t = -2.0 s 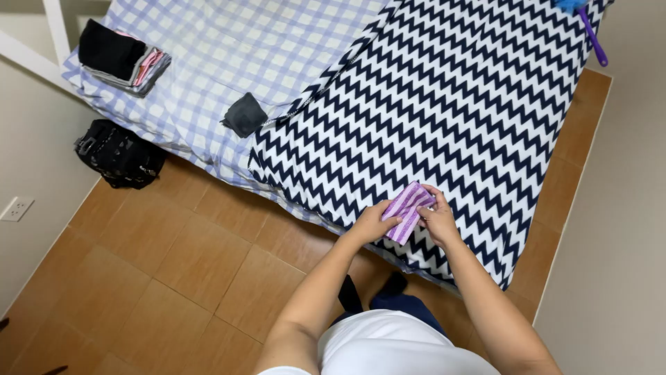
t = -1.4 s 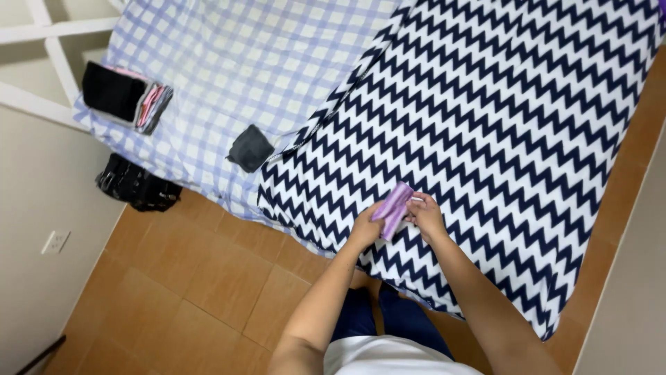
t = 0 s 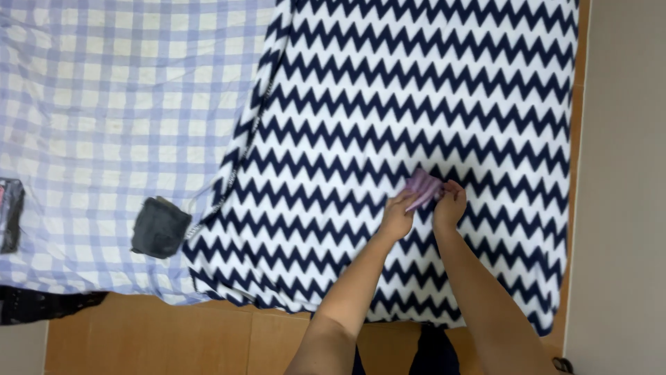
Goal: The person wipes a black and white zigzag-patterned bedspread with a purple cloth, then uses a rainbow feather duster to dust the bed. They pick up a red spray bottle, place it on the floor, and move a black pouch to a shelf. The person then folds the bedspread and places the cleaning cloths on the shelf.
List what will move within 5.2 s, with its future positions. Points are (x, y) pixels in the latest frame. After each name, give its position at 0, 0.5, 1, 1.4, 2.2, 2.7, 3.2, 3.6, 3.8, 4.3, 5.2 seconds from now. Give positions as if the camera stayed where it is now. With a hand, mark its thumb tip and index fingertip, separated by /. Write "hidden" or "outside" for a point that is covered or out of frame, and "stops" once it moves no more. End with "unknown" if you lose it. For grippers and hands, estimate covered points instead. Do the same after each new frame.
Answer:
purple striped cloth: (423, 189) (526, 177) (527, 167) (396, 154) (549, 263) (523, 222) (512, 174) (473, 161) (499, 154) (524, 121) (393, 95)
black and white zigzag bedspread: (406, 151) (406, 151) (406, 151) (406, 151) (416, 141) (387, 134) (375, 126) (364, 132) (365, 140) (349, 147) (321, 132)
left hand: (411, 211)/(418, 194) (493, 187)/(509, 170) (508, 185)/(521, 168) (402, 184)/(396, 160) (531, 270)/(543, 255) (516, 240)/(515, 222) (511, 195)/(507, 173) (475, 185)/(471, 165) (497, 177)/(493, 157) (516, 144)/(514, 124) (415, 106)/(399, 94)
right hand: (449, 191)/(448, 180) (491, 198)/(487, 192) (482, 205)/(477, 199) (486, 218)/(479, 209) (566, 248)/(566, 244) (536, 219)/(539, 213) (520, 179)/(529, 168) (512, 179)/(514, 176) (508, 161)/(506, 155) (505, 153)/(496, 147) (482, 98)/(468, 91)

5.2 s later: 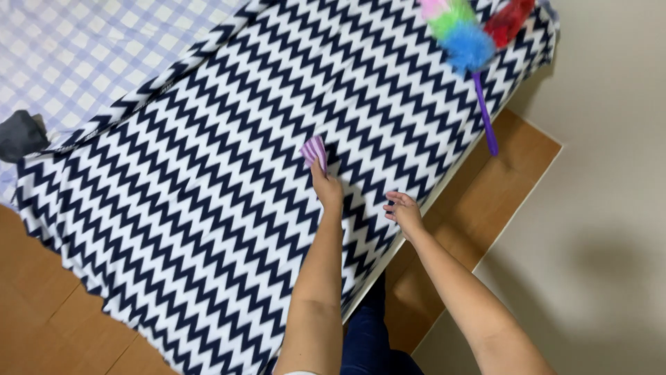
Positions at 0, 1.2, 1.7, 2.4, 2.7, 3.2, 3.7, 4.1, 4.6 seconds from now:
purple striped cloth: (314, 153) (265, 63) (317, 11) (373, 44) (378, 57) (398, 107) (363, 142) (351, 162) (351, 162)
rainbow feather duster: (460, 33) (460, 33) (460, 33) (460, 33) (460, 33) (428, 10) (391, 19) (353, 17) (314, 106)
left hand: (330, 175)/(321, 156) (278, 64)/(271, 62) (311, 19)/(305, 12) (366, 59)/(373, 44) (360, 66)/(368, 50) (375, 115)/(387, 98) (373, 161)/(373, 151) (362, 191)/(362, 181) (319, 302)/(315, 291)
right hand: (394, 206)/(388, 193) (355, 66)/(353, 63) (366, 43)/(365, 40) (390, 81)/(387, 75) (449, 97)/(459, 86) (424, 115)/(430, 103) (399, 144)/(395, 134) (362, 191)/(353, 172) (329, 249)/(321, 240)

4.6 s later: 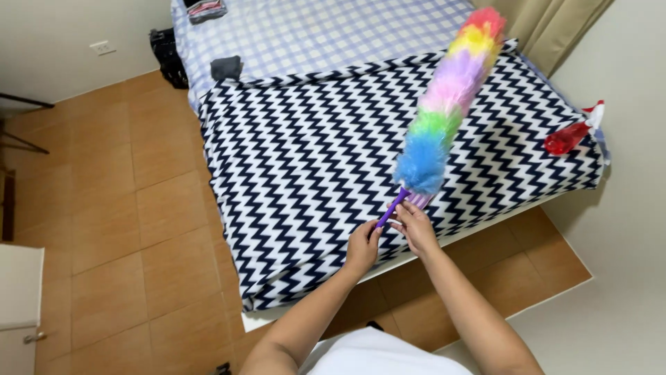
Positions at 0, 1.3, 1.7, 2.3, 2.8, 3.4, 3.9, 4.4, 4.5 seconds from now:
rainbow feather duster: (439, 119) (353, 121) (347, 120) (278, 83) (281, 46) (288, 18) (322, 40) (339, 28) (339, 28)
left hand: (379, 227)/(378, 221) (263, 218)/(271, 212) (223, 191)/(228, 181) (145, 137)/(153, 134) (136, 86)/(138, 82) (188, 36)/(190, 32) (230, 28)/(233, 29) (254, 26)/(258, 17) (258, 41)/(264, 33)
right hand: (400, 204)/(395, 199) (281, 195)/(287, 189) (254, 168)/(259, 165) (175, 120)/(184, 116) (172, 66)/(181, 63) (210, 33)/(220, 29) (243, 38)/(248, 37) (265, 74)/(270, 78) (268, 90)/(273, 95)

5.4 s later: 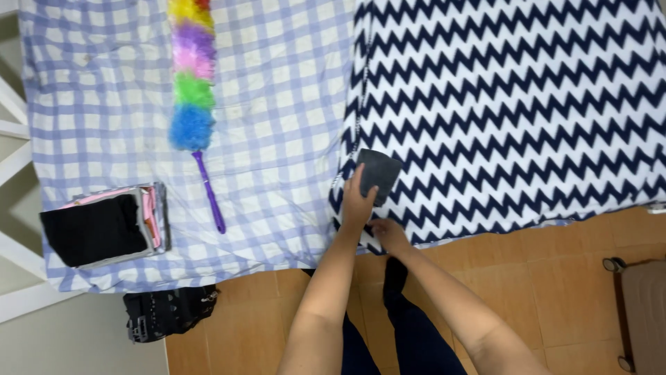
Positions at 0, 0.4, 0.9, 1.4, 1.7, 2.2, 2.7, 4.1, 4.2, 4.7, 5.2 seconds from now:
dark gray folded cloth: (379, 174) (428, 235) (479, 199) (536, 146) (558, 103) (610, 87) (646, 24) (656, 148) outside (619, 41) (589, 27)
black and white zigzag bedspread: (505, 109) (519, 75) (519, 75) (519, 75) (519, 75) (519, 75) (519, 75) (482, 47) (484, 43) (438, 60) (438, 60)
left hand: (375, 187)/(362, 165) (425, 232)/(428, 217) (480, 205)/(480, 192) (543, 154)/(538, 139) (571, 110)/(552, 100) (622, 91)/(603, 83) (653, 24)/(634, 18) (660, 149)/(648, 149) outside/(649, 127) (632, 46)/(603, 47) (588, 40)/(568, 35)
right hand: (376, 228)/(371, 224) (462, 203)/(455, 191) (520, 186)/(516, 173) (589, 146)/(580, 134) (647, 135)/(639, 120) outside/(664, 95) outside (630, 80)/(631, 79) (629, 85)/(627, 86) (630, 38)/(623, 36) (573, 13)/(569, 9)

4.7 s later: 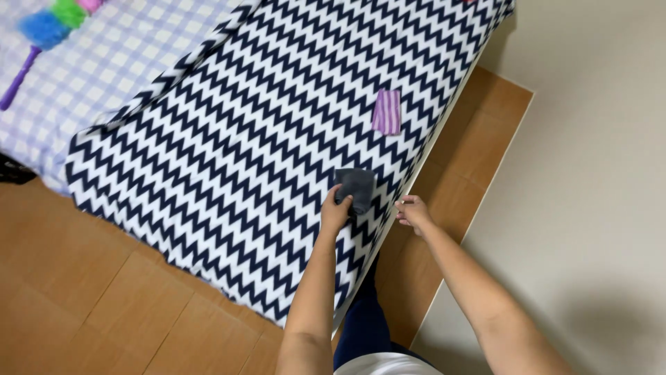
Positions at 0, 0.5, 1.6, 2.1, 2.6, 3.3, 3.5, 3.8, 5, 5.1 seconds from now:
purple striped cloth: (387, 111) (387, 111) (438, 22) (441, 4) stops
dark gray folded cloth: (355, 190) (373, 170) (384, 39) (384, 42) (401, 28) stops
red spray bottle: hidden hidden outside outside (467, 14) (433, 104) (421, 156) (398, 209) (130, 355) (115, 371)
left hand: (352, 197)/(342, 186) (363, 180)/(360, 168) (391, 55)/(379, 46) (393, 61)/(375, 52) (417, 48)/(412, 41) (449, 122)/(430, 90) (443, 179)/(421, 151) (426, 241)/(399, 205) outside outside
right hand: (395, 202)/(401, 199) (398, 160)/(405, 157) (435, 54)/(438, 44) outside (464, 11)/(472, 3) (431, 99)/(418, 86) (424, 152)/(405, 145) (399, 207)/(386, 193) (140, 374)/(138, 339) outside/(120, 358)

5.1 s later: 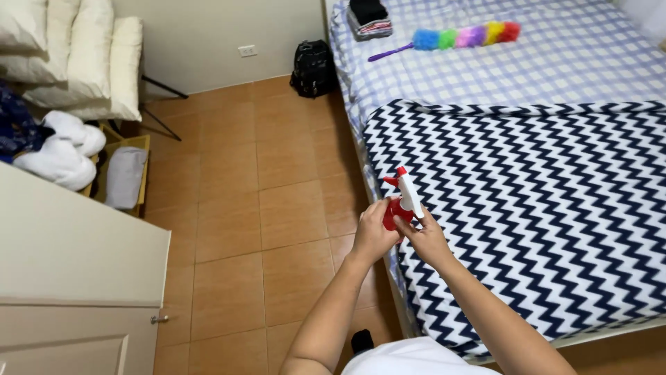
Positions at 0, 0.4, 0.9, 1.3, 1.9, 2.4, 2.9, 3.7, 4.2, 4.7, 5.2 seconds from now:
red spray bottle: (401, 206) (339, 193) (295, 149) (299, 137) (346, 203) (299, 330) outside outside outside outside (281, 201)
left hand: (406, 223)/(395, 198) (343, 210)/(333, 184) (292, 160)/(287, 136) (290, 145)/(294, 123) (329, 206)/(349, 191) (283, 324)/(308, 330) outside outside outside outside (259, 212)/(276, 189)
right hand: (397, 220)/(401, 203) (336, 202)/(335, 186) (293, 155)/(295, 143) (295, 137)/(300, 128) (339, 201)/(355, 200) (296, 324)/(310, 340) outside outside outside outside (275, 203)/(294, 197)

